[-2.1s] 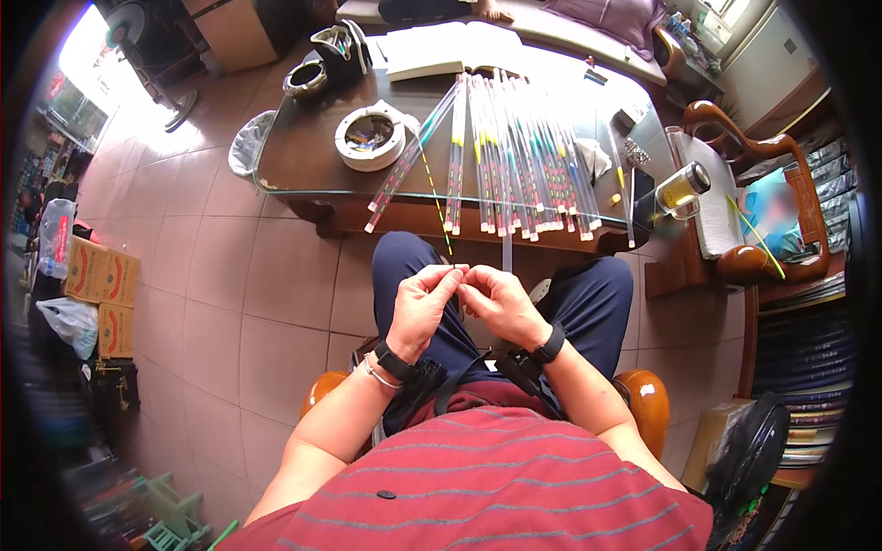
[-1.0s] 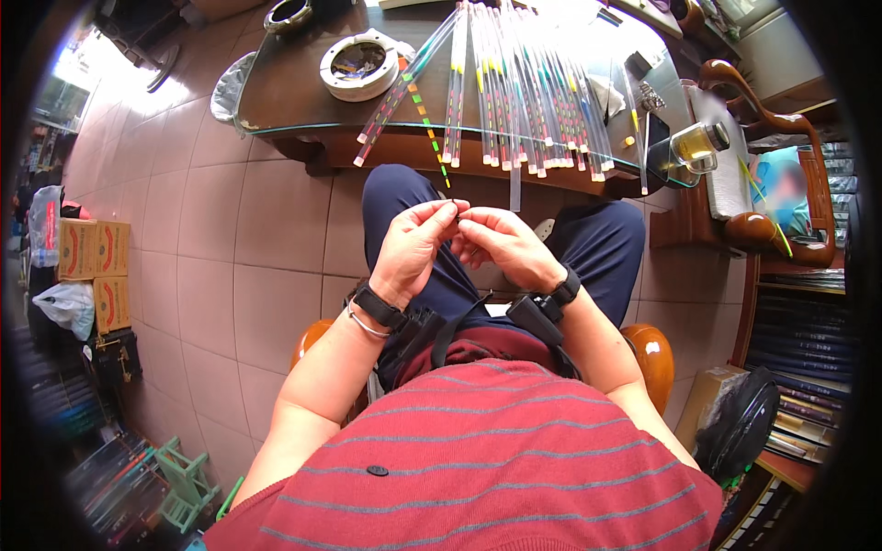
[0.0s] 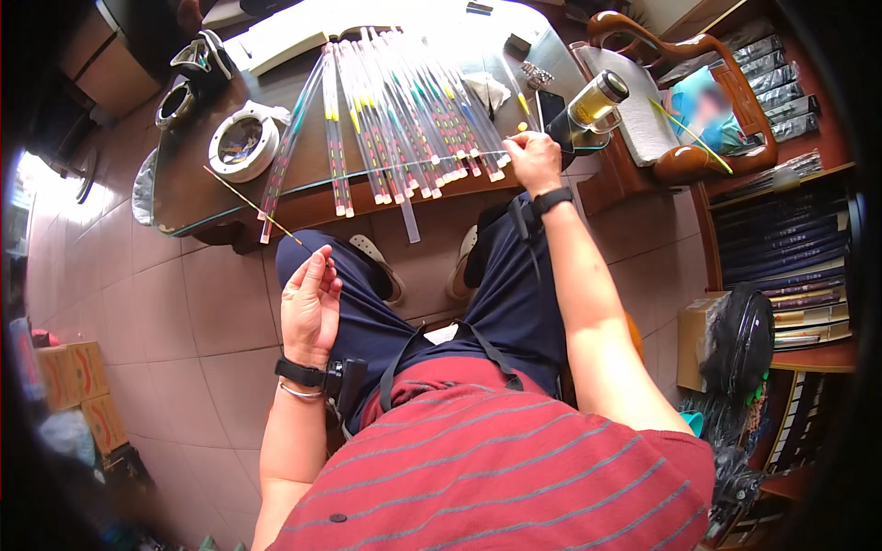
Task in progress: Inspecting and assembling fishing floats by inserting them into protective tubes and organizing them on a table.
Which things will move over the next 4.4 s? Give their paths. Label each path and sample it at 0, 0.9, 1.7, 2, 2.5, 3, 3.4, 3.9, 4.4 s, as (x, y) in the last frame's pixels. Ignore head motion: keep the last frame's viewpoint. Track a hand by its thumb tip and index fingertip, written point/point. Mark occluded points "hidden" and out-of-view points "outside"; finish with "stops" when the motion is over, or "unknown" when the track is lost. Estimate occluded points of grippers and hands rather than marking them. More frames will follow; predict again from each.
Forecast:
striped fishing float tip: (262, 211) (270, 222) (273, 253) (266, 261) (253, 262) (250, 249) (246, 250) (246, 232) (254, 241)
black float body with thin stem: hidden (515, 124) (454, 157) (375, 240) (364, 252) (365, 261) stops
left hand: (316, 257)/(326, 249) (325, 266)/(332, 255) (325, 263)/(329, 250) (326, 261)/(330, 246) (330, 262)/(330, 246) (340, 261)/(341, 247) (324, 259)/(325, 246) stops
right hand: (504, 144)/(508, 146) (500, 109)/(508, 112) (446, 157)/(444, 155) (375, 248)/(370, 235) (374, 251)/(370, 246) (380, 243)/(372, 270) (367, 269)/(372, 248) (356, 279)/(360, 265) (356, 269)/(363, 257)

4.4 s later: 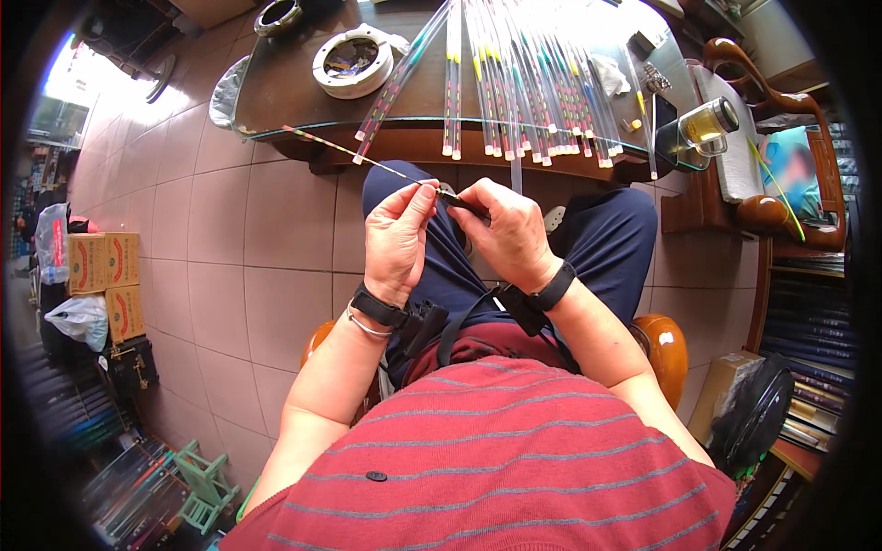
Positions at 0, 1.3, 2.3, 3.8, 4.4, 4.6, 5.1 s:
right hand: (458, 211)/(469, 201) (451, 218)/(465, 200) (450, 218)/(458, 206) (447, 217)/(456, 206) (449, 216)/(457, 209) (450, 211)/(458, 204) (448, 212)/(451, 202)

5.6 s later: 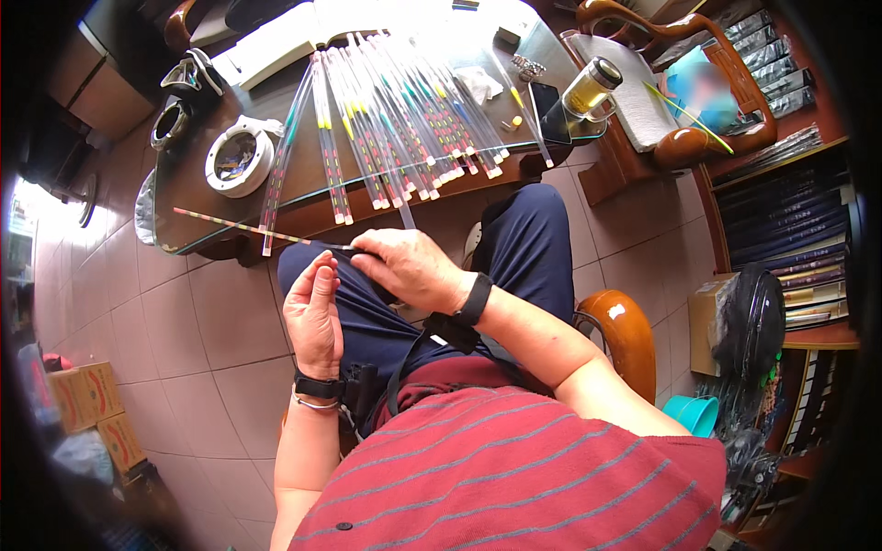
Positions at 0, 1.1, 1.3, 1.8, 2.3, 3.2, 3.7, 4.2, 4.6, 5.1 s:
striped fishing float tip: (245, 227) (260, 278) (229, 277) (239, 282) (249, 281) (248, 296) (268, 356) (418, 186) (376, 213) (360, 199)
black float body with thin stem: (353, 249) (351, 260) (333, 258) (308, 259) (322, 256) (340, 245) (346, 279) (531, 165) (496, 179) (493, 171)
clear plastic protective tube: (386, 158) (386, 158) (386, 158) (386, 158) (391, 134) (208, 150) (200, 249) (214, 279) stops
left hand: (324, 270)/(325, 253) (335, 269)/(339, 260) (310, 265)/(316, 258) (280, 268)/(291, 260) (293, 266)/(305, 257) (344, 274)/(333, 246) (298, 271)/(306, 255) (237, 265)/(242, 249) stops
right hand: (359, 263)/(360, 249) (359, 272)/(347, 254) (388, 232)/(374, 208) (412, 205)/(436, 203) (423, 210)/(420, 199) (357, 235)/(331, 235) (362, 250)/(342, 266) (567, 156)/(537, 157) (528, 165)/(498, 167) (526, 158)/(495, 161)

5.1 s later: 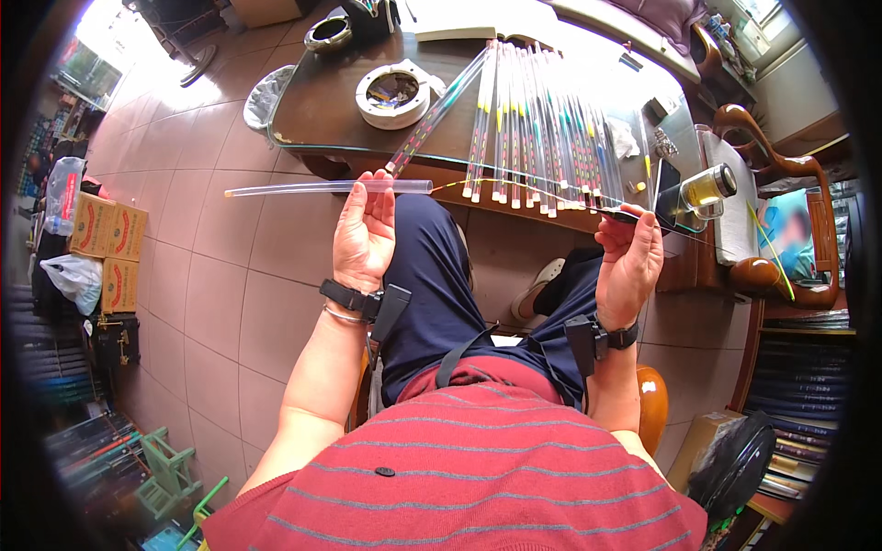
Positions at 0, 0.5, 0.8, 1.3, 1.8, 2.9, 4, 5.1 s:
striped fishing float tip: (507, 183) (506, 197) (512, 194) (503, 197) (485, 201) (367, 191) (370, 194) (365, 207)
black float body with thin stem: (624, 216) (623, 216) (629, 215) (610, 213) (588, 213) (283, 195) (291, 188) (284, 209)
clear plastic protective tube: (328, 187) (327, 188) (324, 189) (332, 188) (344, 188) (365, 188) (363, 186) (358, 203)
small yellow tube cap: (639, 186) (639, 186) (639, 186) (639, 186) (639, 186) hidden (487, 198) (493, 206)
left hand: (356, 186)/(366, 176) (357, 186)/(367, 176) (355, 186)/(366, 176) (362, 188)/(373, 176) (369, 190)/(381, 179) (373, 190)/(385, 178) (392, 197)/(403, 184) (412, 206)/(418, 198)
right hand: (654, 218)/(629, 209) (653, 217)/(627, 208) (658, 216)/(634, 206) (642, 214)/(619, 205) (618, 210)/(591, 202) (627, 187)/(623, 179) (501, 202)/(498, 196) (502, 211)/(500, 205)

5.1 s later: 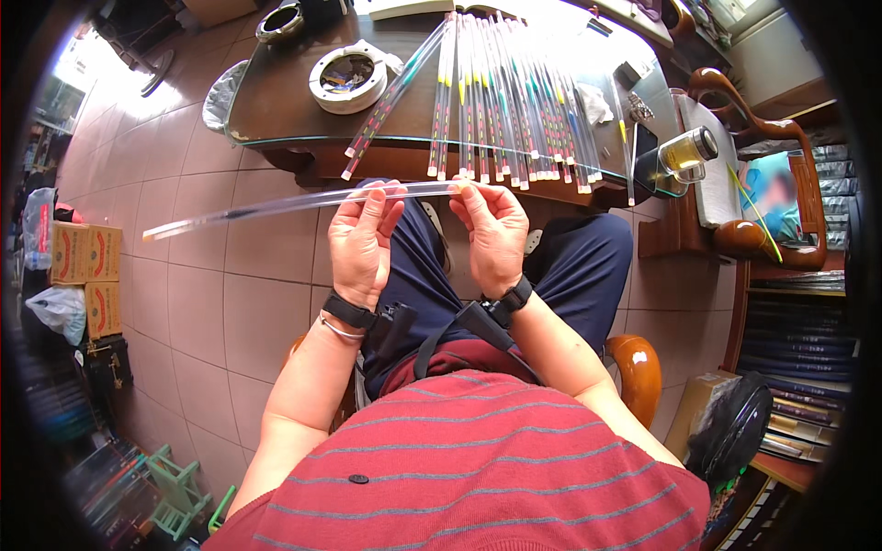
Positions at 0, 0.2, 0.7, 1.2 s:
striped fishing float tip: (324, 200) (322, 215) (311, 220) (332, 207)
black float body with thin stem: (240, 214) (240, 237) (229, 245) (242, 220)
clear plastic protective tube: (303, 202) (300, 219) (294, 224) (306, 209)

